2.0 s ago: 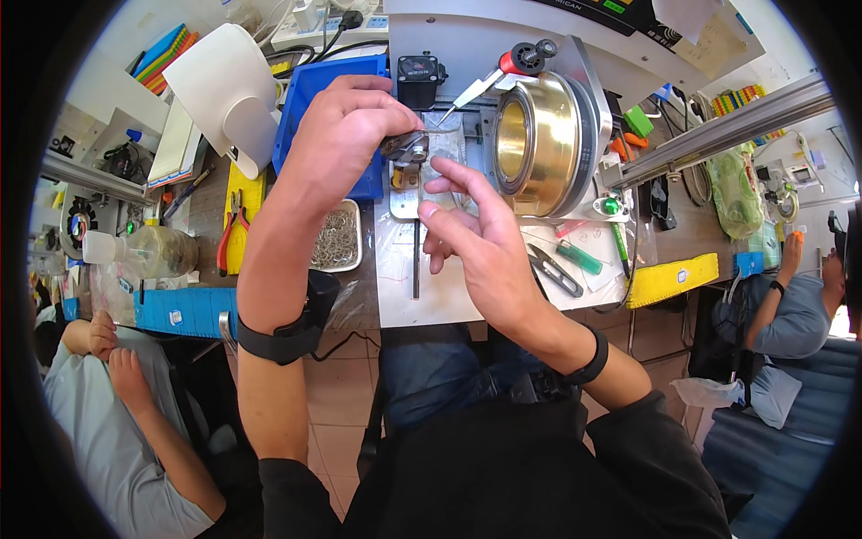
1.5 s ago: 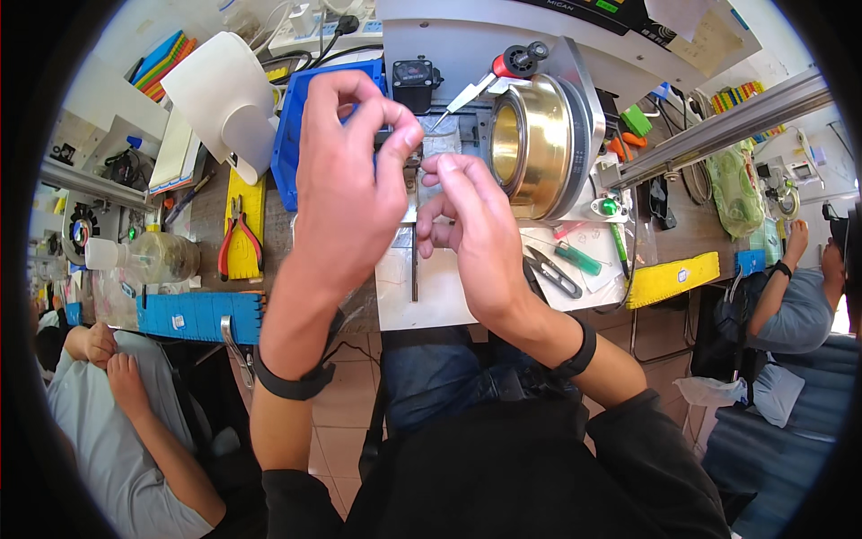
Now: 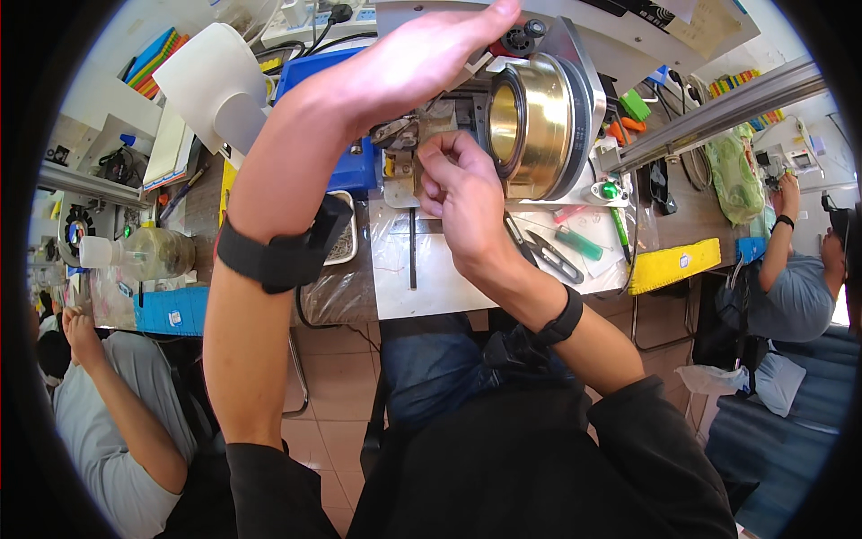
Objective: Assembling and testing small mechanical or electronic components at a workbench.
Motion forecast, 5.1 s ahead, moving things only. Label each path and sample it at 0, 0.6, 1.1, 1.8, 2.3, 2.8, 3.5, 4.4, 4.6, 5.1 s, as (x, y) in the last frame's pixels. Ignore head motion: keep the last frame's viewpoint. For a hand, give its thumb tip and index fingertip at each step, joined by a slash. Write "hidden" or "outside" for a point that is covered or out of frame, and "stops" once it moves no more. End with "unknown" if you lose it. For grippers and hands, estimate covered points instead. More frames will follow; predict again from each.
thin blue-handled paintbrush: hidden (482, 269) (482, 269) (482, 269) (482, 269) (482, 269) (471, 207) (485, 186) (480, 183) (477, 220)
left hand: (513, 12)/(514, 27) (405, 113)/(424, 96) (397, 113)/(418, 100) (418, 117)/(416, 107) (411, 163)/(427, 145) (401, 166)/(429, 145) stops
right hand: (423, 143)/(421, 145) (422, 100)/(424, 101) (422, 104)/(419, 92) (423, 159)/(423, 154) (477, 263)/(471, 261) (509, 256)/(500, 235) (485, 247)/(471, 214) (525, 235)/(493, 204) (522, 230)/(490, 199) (503, 260)/(476, 221)

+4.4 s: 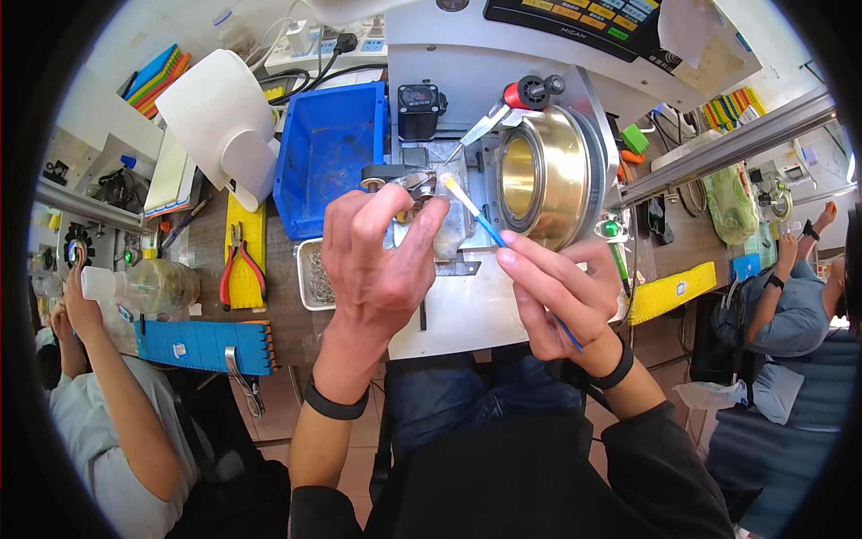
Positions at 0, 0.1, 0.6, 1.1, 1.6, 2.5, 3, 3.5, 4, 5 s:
thin blue-handled paintbrush: (501, 244) (496, 240) (486, 266) (478, 274) stops
left hand: (417, 219)/(441, 202) (417, 219)/(441, 202) (415, 217)/(440, 202) (417, 216)/(441, 205) (417, 216)/(438, 202) (408, 215)/(442, 203) (401, 195)/(412, 188) (395, 174)/(400, 161) (393, 182)/(417, 162) (394, 184)/(418, 165)
right hand: (533, 283)/(506, 257) (530, 277)/(503, 252) (509, 301)/(484, 265) (592, 263)/(595, 234) (609, 265)/(616, 230) (615, 264)/(626, 234) stops

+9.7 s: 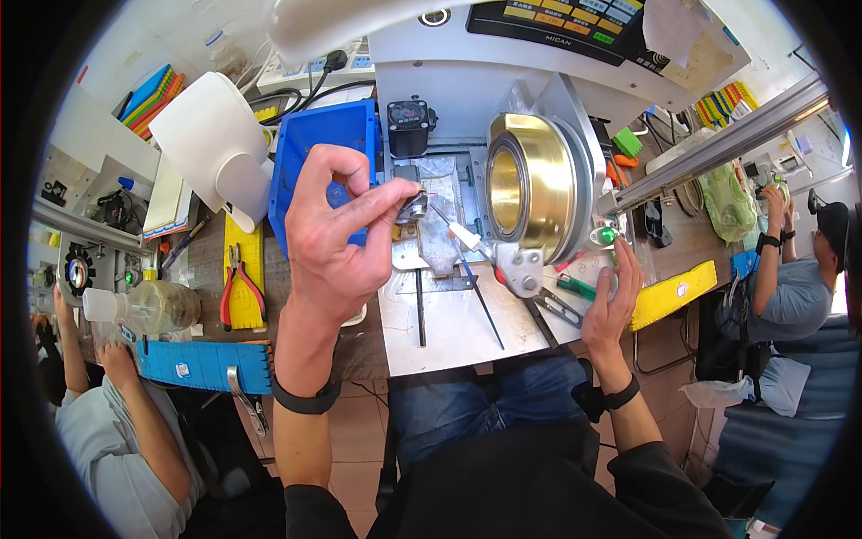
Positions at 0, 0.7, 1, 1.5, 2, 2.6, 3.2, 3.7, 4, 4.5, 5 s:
black thread snips: (560, 309) (560, 309) (560, 309) (560, 309) (560, 309) (560, 309) (560, 309) (560, 309) (560, 309) (553, 298) (470, 295)
right hand: (609, 270)/(618, 243) (611, 268)/(618, 241) (612, 269)/(620, 241) (611, 269)/(619, 241) (601, 313)/(606, 282) (444, 196)/(424, 207) (434, 204)/(426, 215) (442, 219)/(440, 228) (459, 249)/(439, 250) (557, 305)/(563, 289) (483, 325)/(476, 273)

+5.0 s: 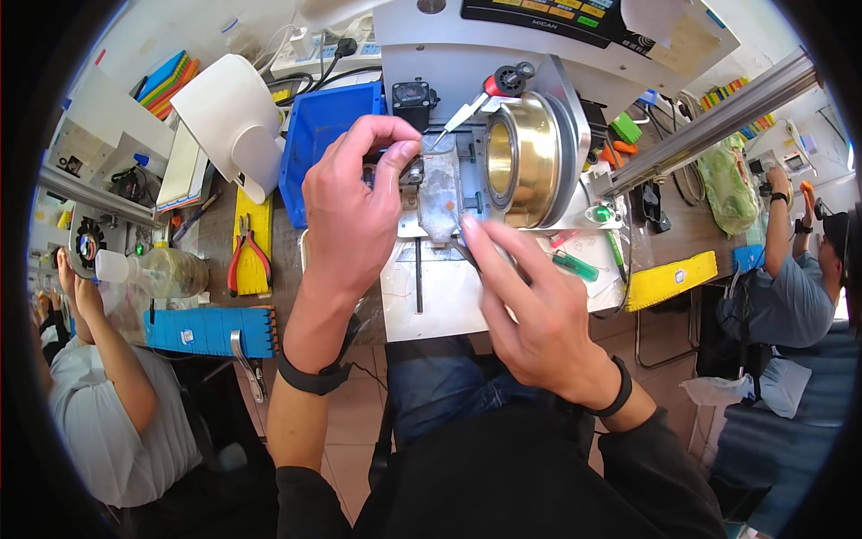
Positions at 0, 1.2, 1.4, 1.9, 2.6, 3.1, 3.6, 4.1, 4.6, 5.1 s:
black thread snips: (466, 251) (464, 259) (520, 291) (535, 293) (553, 284) stops
small metal hook: (425, 150) (425, 150) (425, 150) (428, 152) (433, 153) (438, 151) (439, 149) (433, 148) (452, 144) (463, 227)
left hand: (406, 142)/(406, 137) (365, 104)/(365, 98) (260, 88)/(262, 85) (297, 131)/(304, 100) (411, 190)/(402, 197) (399, 165)/(380, 148) (424, 151)/(423, 111) (416, 149)/(418, 115) (425, 165)/(444, 136) (439, 229)/(443, 211)
right hand: (478, 283)/(471, 229) (455, 252)/(455, 220) (510, 289)/(511, 263) (518, 286)/(517, 265) (444, 153)/(435, 157) (448, 153)/(442, 157) (447, 154)/(437, 155) (585, 143)/(600, 88) (531, 103)/(526, 59) (525, 109)/(517, 53)

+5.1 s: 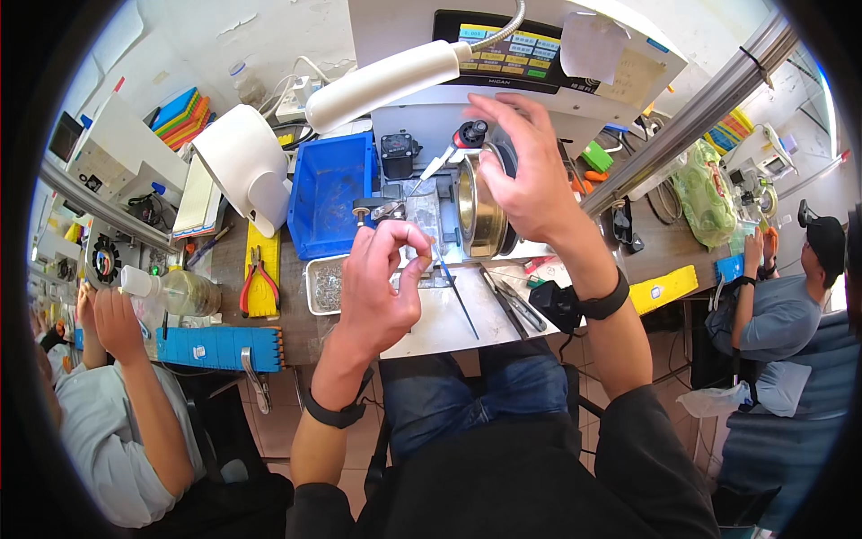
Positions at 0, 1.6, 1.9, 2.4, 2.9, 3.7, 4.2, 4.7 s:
white glue bottle with needle tip: hidden (724, 127) (746, 202) (550, 267) (539, 270) stops
small metal hook: (432, 260) (424, 270) (423, 277) (434, 278) stops
left hand: (416, 262)/(418, 248) (417, 277)/(394, 267) (417, 283)/(391, 273) (427, 281)/(396, 271) (427, 289)/(395, 278) stops
right hand: (480, 160)/(472, 112) (706, 120)/(711, 129) (770, 203)/(750, 182) (580, 260)/(521, 245) (571, 264)/(515, 254) stops

